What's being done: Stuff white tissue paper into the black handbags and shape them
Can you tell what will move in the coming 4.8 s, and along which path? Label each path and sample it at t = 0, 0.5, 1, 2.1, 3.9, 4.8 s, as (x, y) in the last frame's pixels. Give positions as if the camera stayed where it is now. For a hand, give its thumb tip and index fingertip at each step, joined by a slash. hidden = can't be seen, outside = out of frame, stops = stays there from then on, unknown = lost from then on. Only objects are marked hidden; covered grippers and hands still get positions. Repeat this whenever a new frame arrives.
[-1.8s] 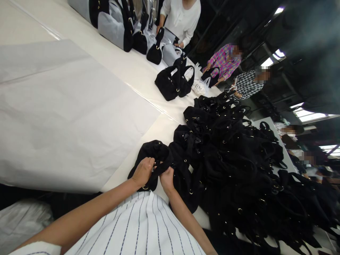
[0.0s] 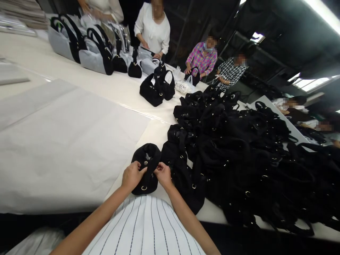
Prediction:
black handbag with gold rings: (146, 168) (146, 167) (146, 167) (147, 166) (149, 168) (144, 130)
left hand: (145, 167)/(140, 167) (147, 164)/(141, 160) (146, 167)/(146, 166) (145, 166)/(148, 166) (133, 155)/(143, 158) (132, 125)/(139, 124)
right hand: (152, 168)/(154, 167) (153, 169)/(154, 167) (150, 168)/(152, 166) (152, 168)/(150, 168) (160, 158)/(152, 157) (167, 124)/(161, 124)

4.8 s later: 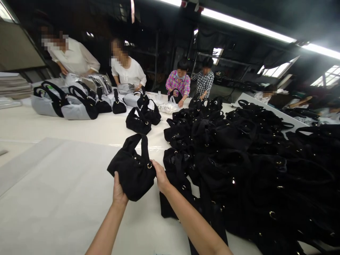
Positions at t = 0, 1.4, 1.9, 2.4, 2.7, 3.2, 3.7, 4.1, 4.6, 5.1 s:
black handbag with gold rings: (133, 171) hidden (135, 138) (136, 134) (136, 133) (136, 138) stops
left hand: (118, 171)/(127, 166) (117, 131)/(119, 132) (123, 133)/(126, 137) (128, 137)/(126, 140) (136, 131)/(135, 138) (136, 137)/(135, 136) stops

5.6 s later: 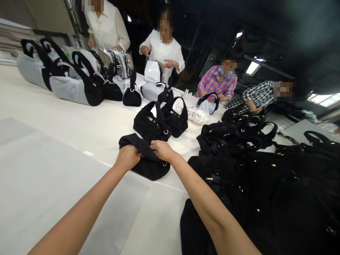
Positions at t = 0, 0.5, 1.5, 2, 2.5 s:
black handbag with gold rings: (145, 157) (147, 155) (136, 135) (145, 136) (146, 133)
left hand: (139, 151)/(139, 152) (135, 155)/(130, 142) (104, 120)/(112, 121) (130, 126)/(135, 131) (124, 122)/(134, 126)
right hand: (154, 151)/(149, 154) (155, 179)/(173, 155) (163, 145)/(169, 141) (164, 141)/(167, 134) (169, 137)/(165, 134)

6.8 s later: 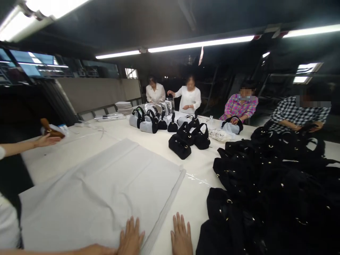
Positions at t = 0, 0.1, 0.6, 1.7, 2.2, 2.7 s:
black handbag with gold rings: (219, 205) (219, 205) (219, 205) (219, 205) (211, 254) (172, 245)
black handbag with gold rings: (215, 239) (215, 239) (215, 239) (215, 239) outside outside
left hand: (144, 240)/(141, 222) (144, 246)/(141, 227) outside outside outside (169, 232)/(168, 224)
right hand: (173, 231)/(172, 217) (176, 245)/(174, 227) outside outside outside outside

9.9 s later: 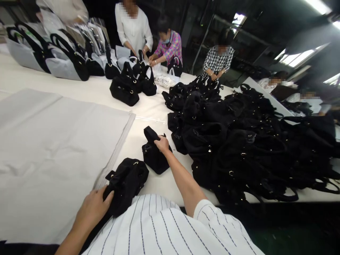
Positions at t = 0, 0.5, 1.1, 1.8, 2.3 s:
black handbag with gold rings: (126, 183) (125, 184) (125, 184) (130, 181) (133, 180)
black handbag with gold rings: (157, 154) (157, 159) (155, 167) (164, 143) (174, 150)
left hand: (111, 189)/(107, 186) (149, 157)/(143, 142) (143, 151)/(144, 149) (116, 185)/(107, 171) (124, 173)/(121, 170)
right hand: (157, 143)/(155, 139) (169, 154)/(166, 154) (175, 158)/(176, 164) (169, 137)/(170, 135) (177, 237)/(157, 228)

